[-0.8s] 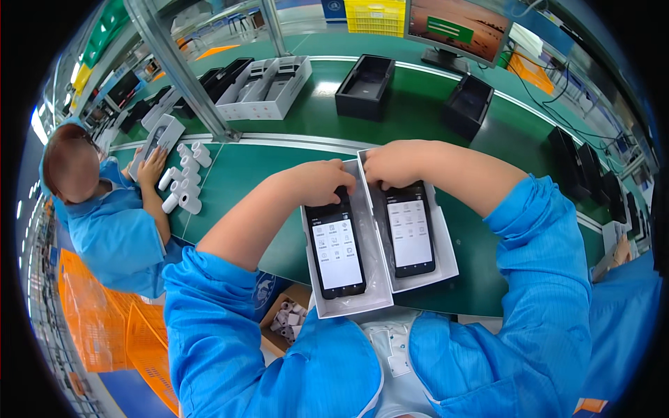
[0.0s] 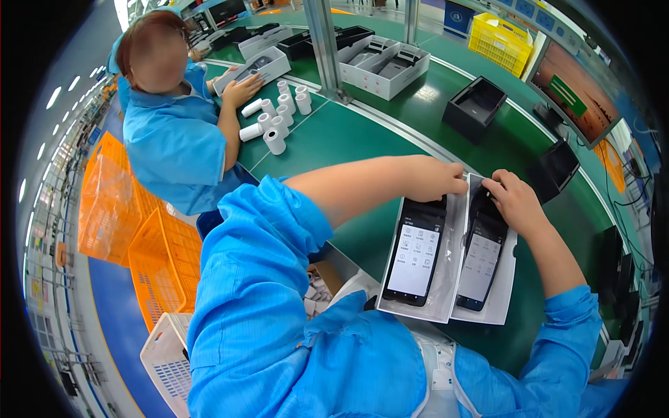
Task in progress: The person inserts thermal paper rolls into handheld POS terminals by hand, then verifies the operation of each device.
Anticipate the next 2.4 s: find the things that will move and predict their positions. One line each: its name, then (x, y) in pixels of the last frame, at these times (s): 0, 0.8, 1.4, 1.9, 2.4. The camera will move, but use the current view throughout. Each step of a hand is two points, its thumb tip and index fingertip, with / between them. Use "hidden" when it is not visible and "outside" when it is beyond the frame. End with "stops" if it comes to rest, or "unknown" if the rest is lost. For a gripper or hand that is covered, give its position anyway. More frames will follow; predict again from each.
white thermal paper roll: (304, 102) (304, 102) (304, 102) (334, 142) (465, 216)
black handheld POS terminal: (416, 249) (415, 259) (437, 232) stops
left hand: (442, 199)/(451, 194) (444, 186)/(468, 173) (362, 127)/(350, 91) (342, 155)/(334, 137) (462, 223)/(469, 198)
right hand: (496, 198)/(488, 187) (480, 192)/(487, 182) (518, 173)/(516, 146) (490, 211)/(503, 165) (473, 235)/(474, 210)

